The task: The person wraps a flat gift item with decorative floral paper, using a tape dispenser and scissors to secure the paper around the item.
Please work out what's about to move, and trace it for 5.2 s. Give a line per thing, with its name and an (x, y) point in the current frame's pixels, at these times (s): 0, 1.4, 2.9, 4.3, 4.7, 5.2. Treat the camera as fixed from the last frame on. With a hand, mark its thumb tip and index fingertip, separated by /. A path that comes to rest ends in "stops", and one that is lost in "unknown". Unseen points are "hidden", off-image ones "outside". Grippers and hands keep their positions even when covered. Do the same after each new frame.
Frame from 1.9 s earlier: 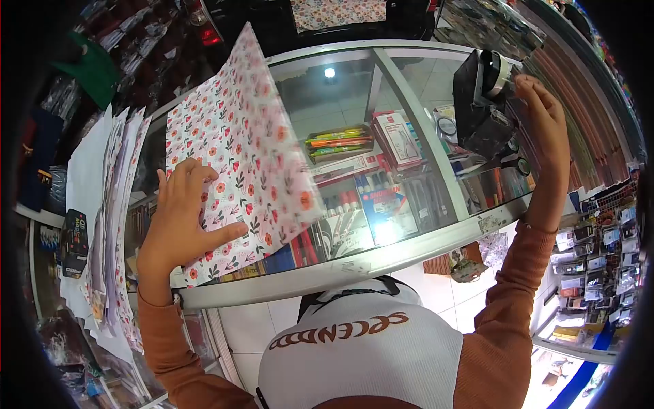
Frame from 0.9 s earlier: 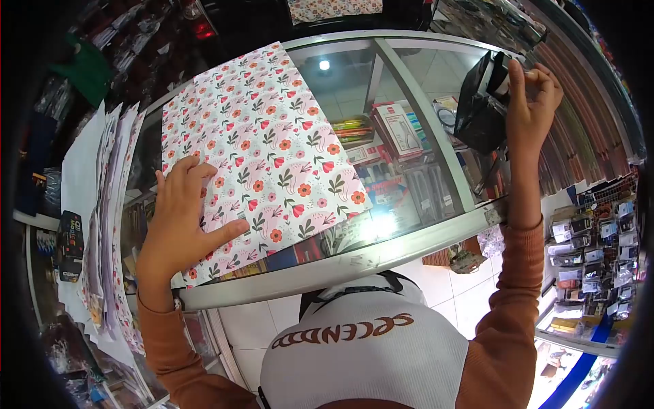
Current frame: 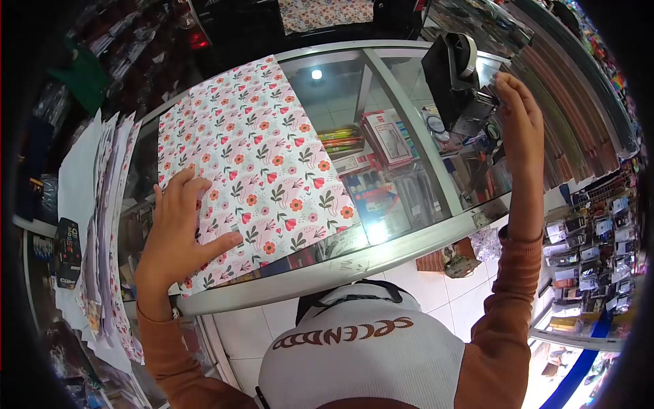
strip of clear tape: hidden (484, 94) (486, 114) (187, 154) (190, 160) (190, 163)
left hand: (234, 242)/(204, 184) (234, 242)/(202, 184) (233, 244)/(203, 184) (220, 228)/(182, 159) (220, 227)/(181, 155) (216, 235)/(186, 192)
right hand: (503, 79)/(494, 78) (496, 114)/(485, 134) (491, 121)/(486, 144) (199, 165)/(192, 163) (200, 176)/(197, 170) (202, 176)/(200, 172)

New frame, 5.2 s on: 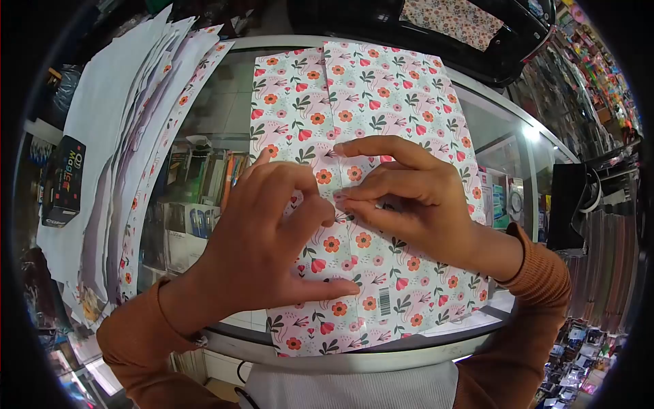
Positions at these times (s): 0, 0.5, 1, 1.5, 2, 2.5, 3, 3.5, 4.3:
strip of clear tape: (337, 175) (341, 176) (342, 171) (344, 166) (341, 162) (342, 163) (343, 162) (343, 160) (343, 167)
left hand: (341, 290)/(320, 223) (335, 291)/(346, 222) (340, 290)/(346, 218) (341, 288)/(344, 222) (337, 289)/(343, 221) (336, 287)/(344, 222) (337, 291)/(345, 224) (335, 290)/(340, 225) (338, 294)/(344, 206)
right hand: (355, 209)/(352, 201) (354, 210)/(350, 200) (358, 207)/(355, 192) (358, 146)/(343, 114) (352, 121)/(340, 128) (343, 127)/(342, 107) (340, 132)/(347, 108) (350, 130)/(374, 100) (348, 146)/(348, 100)

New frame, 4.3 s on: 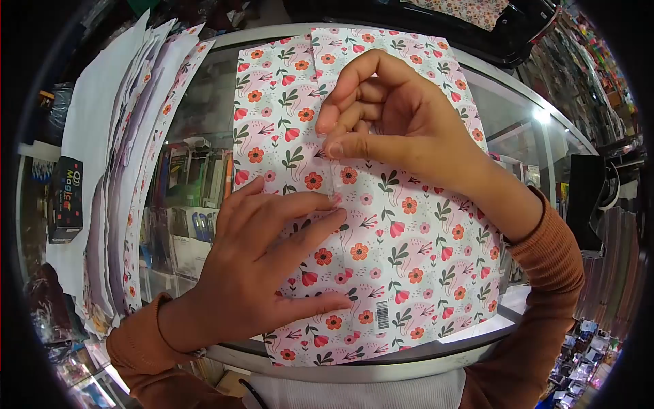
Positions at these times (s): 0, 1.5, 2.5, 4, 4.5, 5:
strip of clear tape: (332, 174) (332, 170) (329, 156) (327, 140) (316, 126) (319, 127)
floral wrapping paper: (363, 194) (364, 193) (363, 195) (378, 208) stops
left hand: (335, 309)/(337, 218) (331, 304)/(339, 234) (337, 301)/(336, 219) (339, 226)/(307, 110) (338, 229)/(303, 124) (338, 213)/(319, 144)
right hand: (337, 149)/(333, 95) (336, 148)/(339, 95) (339, 167)/(323, 109) (334, 152)/(325, 111) (331, 171)/(310, 114) (334, 147)/(318, 105)

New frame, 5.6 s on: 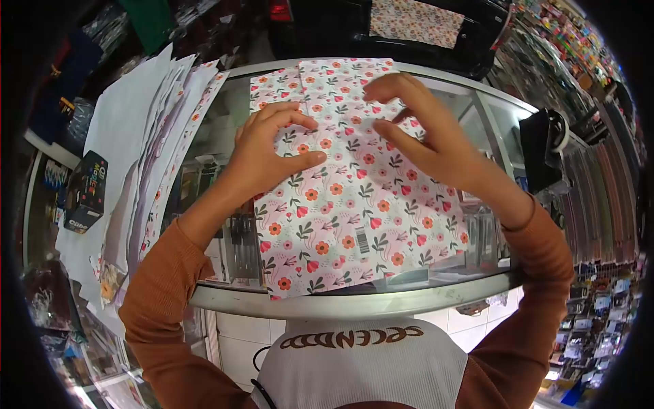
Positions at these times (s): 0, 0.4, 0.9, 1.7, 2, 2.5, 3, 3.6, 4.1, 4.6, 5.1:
black-handled scissors: hidden (546, 228) (546, 224) (503, 185) (391, 131) (364, 128) (365, 127) (423, 116) (441, 110) stops
strip of clear tape: (315, 138) hidden hidden hidden (317, 129) (316, 131) (316, 131) (310, 109) (316, 109) (302, 103) (307, 100)
floral wrapping paper: (353, 176) (361, 175) (362, 169) (359, 170) (352, 168) (343, 166) stops
left hand: (312, 160)/(305, 128) (315, 160)/(312, 130) (316, 162)/(313, 130) (319, 163)/(312, 130) (317, 163)/(311, 129) (315, 163)/(311, 129) (316, 162)/(312, 130) (320, 161)/(301, 94) (319, 167)/(299, 95) (321, 166)/(301, 97) (322, 164)/(302, 101)
right hand: (377, 126)/(371, 98) (562, 240)/(565, 226) (561, 225)/(553, 202) (548, 241)/(534, 175) (445, 157)/(414, 122) (411, 148)/(381, 114) (414, 145)/(379, 115) (461, 134)/(446, 115) (338, 147)/(319, 134) (317, 103)/(309, 81) (310, 94)/(310, 85)

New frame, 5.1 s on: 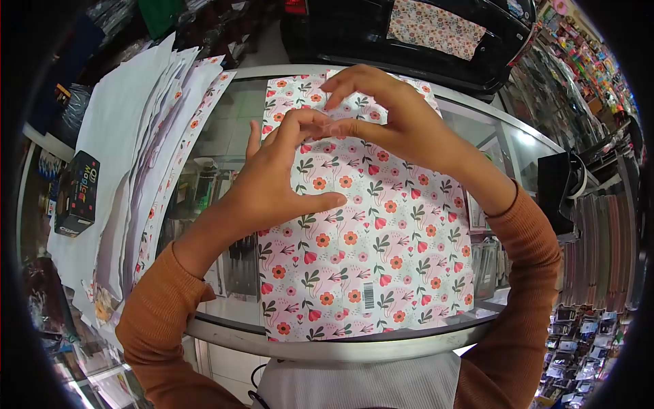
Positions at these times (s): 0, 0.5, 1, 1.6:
left hand: (339, 202)/(322, 125) (328, 205)/(316, 116) (331, 204)/(306, 113) (329, 205)/(310, 120)
right hand: (335, 122)/(336, 109) (339, 122)/(342, 123) (331, 133)/(337, 134) (330, 141)/(337, 135)

